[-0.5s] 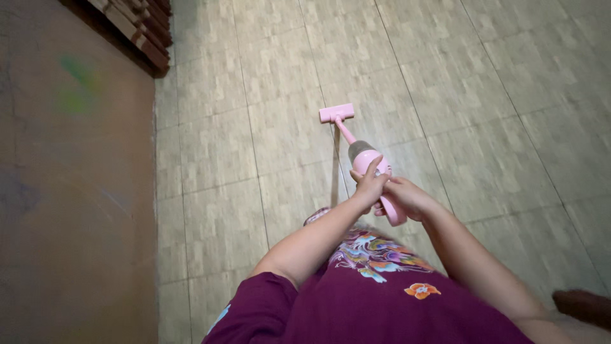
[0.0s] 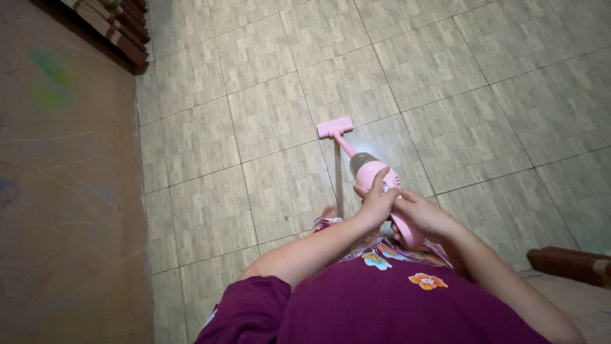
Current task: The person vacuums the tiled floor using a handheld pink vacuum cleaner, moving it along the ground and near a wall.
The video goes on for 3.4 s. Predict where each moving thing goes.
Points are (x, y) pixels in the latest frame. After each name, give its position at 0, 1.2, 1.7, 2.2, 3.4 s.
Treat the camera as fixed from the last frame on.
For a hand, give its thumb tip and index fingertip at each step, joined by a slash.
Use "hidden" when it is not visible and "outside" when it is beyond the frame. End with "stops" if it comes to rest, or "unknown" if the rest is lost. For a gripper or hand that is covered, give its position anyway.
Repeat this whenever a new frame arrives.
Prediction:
pink stick vacuum cleaner: (369, 171) (353, 76) (353, 80) (370, 110) (371, 85)
left hand: (394, 190)/(387, 168) (363, 101)/(351, 73) (355, 101)/(354, 83) (379, 137)/(372, 107) (391, 109)/(377, 85)
right hand: (387, 199)/(383, 208) (370, 95)/(366, 100) (361, 118)/(356, 80) (376, 151)/(370, 125) (388, 119)/(375, 107)

